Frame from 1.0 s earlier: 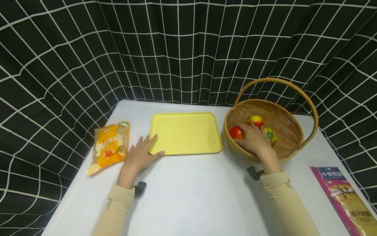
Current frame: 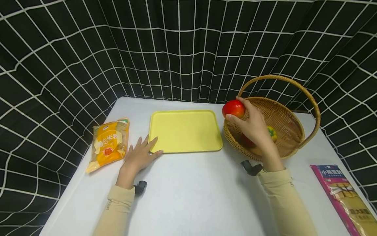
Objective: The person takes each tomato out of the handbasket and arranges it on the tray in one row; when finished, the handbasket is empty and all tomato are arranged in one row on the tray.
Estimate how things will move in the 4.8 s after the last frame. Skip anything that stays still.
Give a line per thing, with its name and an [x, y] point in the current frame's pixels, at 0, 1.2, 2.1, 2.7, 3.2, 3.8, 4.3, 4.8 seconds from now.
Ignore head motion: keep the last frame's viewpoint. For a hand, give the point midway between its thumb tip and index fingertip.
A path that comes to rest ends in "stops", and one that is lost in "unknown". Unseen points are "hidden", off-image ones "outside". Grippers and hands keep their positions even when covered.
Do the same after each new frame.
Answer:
red tomato with yellow patch: [233, 109] [164, 122] [158, 128] stops
right hand: [235, 106] [167, 119] [162, 123] [177, 113] [216, 104] [250, 125] [252, 132] [251, 134]

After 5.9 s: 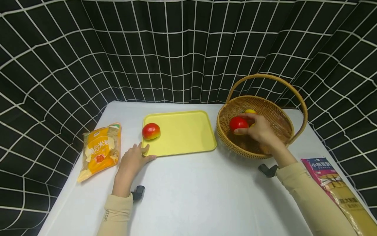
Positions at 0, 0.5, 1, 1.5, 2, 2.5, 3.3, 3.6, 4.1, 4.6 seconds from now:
solid red tomato: [239, 125] [226, 110] [197, 106] [174, 117] [169, 127] stops
right hand: [241, 123] [229, 107] [200, 103] [177, 115] [172, 124] [171, 126] [188, 106] [211, 92] [243, 95] [248, 104]

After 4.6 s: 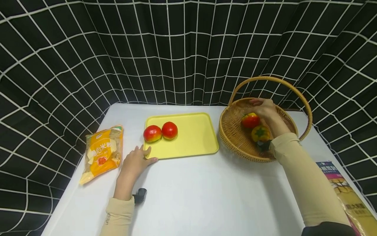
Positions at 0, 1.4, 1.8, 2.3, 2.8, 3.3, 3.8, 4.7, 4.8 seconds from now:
yellow-red tomato with green stem: [251, 121] [247, 108] [241, 107] [214, 105] [191, 121] [187, 127] stops
right hand: [251, 106] [248, 102] [243, 101] [218, 102] [193, 118] [190, 125] [190, 125] [210, 97] [218, 96]

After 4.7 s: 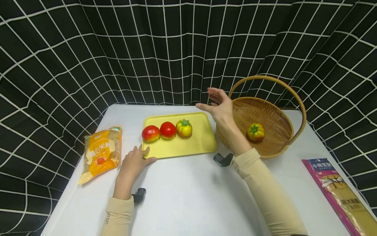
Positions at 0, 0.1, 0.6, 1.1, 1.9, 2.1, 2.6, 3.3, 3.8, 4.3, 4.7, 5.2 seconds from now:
yellow tomato with green stem: [256, 132] [256, 132] [256, 132] [256, 132] [255, 131] [255, 131] [256, 130] [253, 116] [241, 110] [222, 111] [203, 113] [199, 121]
right hand: [206, 97] [214, 95] [246, 103] [258, 119] [255, 127] [256, 128] [257, 127] [255, 112] [244, 105] [227, 106] [207, 109] [203, 116]

